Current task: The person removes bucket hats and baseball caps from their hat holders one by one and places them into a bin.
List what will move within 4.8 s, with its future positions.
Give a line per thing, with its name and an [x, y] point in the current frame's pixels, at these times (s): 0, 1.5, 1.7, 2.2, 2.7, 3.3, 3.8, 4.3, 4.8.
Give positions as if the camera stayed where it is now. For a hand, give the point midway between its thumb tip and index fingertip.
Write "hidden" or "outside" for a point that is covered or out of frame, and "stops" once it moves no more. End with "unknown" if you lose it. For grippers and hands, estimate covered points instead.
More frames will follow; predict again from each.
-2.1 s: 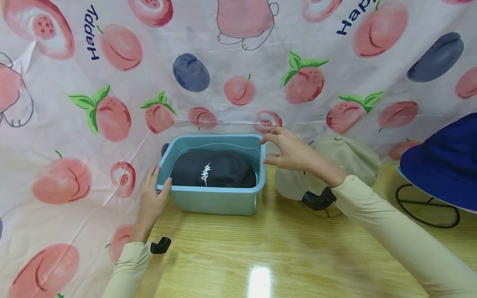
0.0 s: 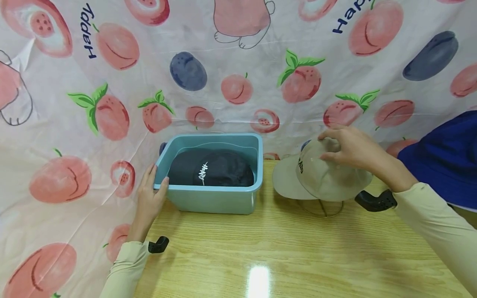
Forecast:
beige baseball cap: [324, 171] [324, 167] [323, 166] [325, 164] [320, 162] [321, 152] [317, 146] [302, 145] [291, 140]
right hand: [321, 149] [325, 144] [326, 141] [325, 136] [317, 135] [322, 124] [322, 114] [306, 111] [291, 107]

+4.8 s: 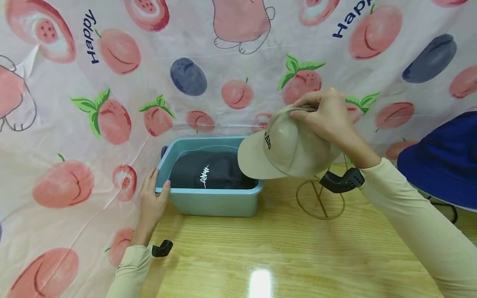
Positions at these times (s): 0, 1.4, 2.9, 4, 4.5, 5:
beige baseball cap: [291, 146] [247, 150] [213, 159] [213, 171] stops
right hand: [291, 111] [250, 115] [216, 129] [228, 160] [235, 158] [255, 153]

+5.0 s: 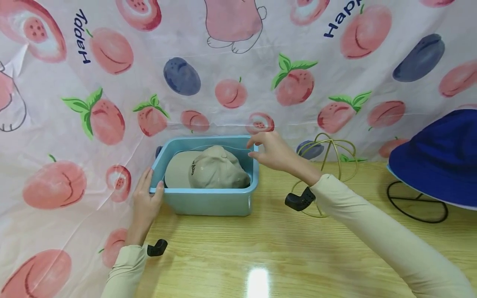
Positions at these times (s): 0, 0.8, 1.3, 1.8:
right hand: [249, 152] [276, 149] [295, 143] [321, 134]

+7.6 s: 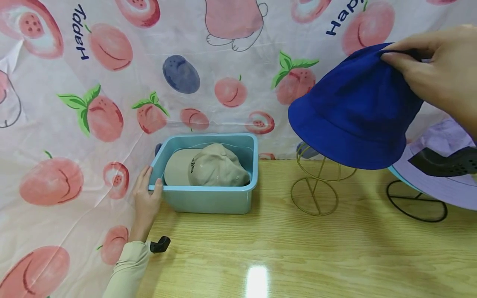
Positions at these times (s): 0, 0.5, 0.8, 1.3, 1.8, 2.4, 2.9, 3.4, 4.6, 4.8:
dark blue bucket hat: [356, 109] [331, 107] [313, 108] [283, 120] [249, 139] [215, 148] [205, 150] [218, 152] [213, 160] [214, 160]
right hand: [388, 48] [353, 50] [332, 54] [293, 69] [254, 92] [219, 106] [207, 113] [224, 120] [212, 147] [213, 145]

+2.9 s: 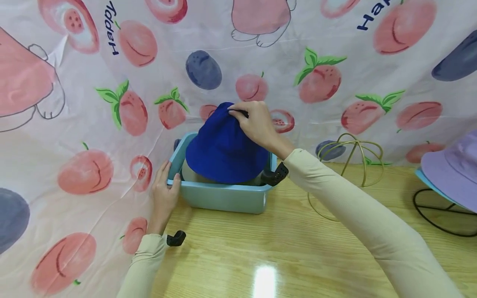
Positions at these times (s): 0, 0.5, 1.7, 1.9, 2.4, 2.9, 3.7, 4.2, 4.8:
dark blue bucket hat: [227, 147] [238, 149] [233, 157] [234, 157] stops
right hand: [230, 110] [245, 117] [232, 144] [234, 142] [244, 134] [264, 130] [300, 129] [325, 131] [358, 133]

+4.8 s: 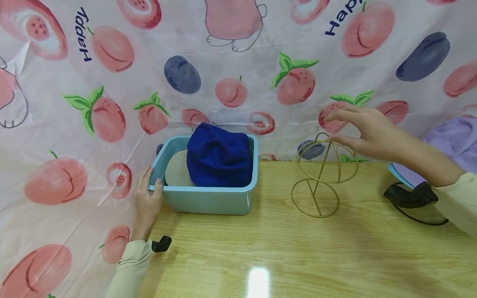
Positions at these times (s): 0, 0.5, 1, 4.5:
right hand: [328, 131] [353, 133] [386, 134] unknown

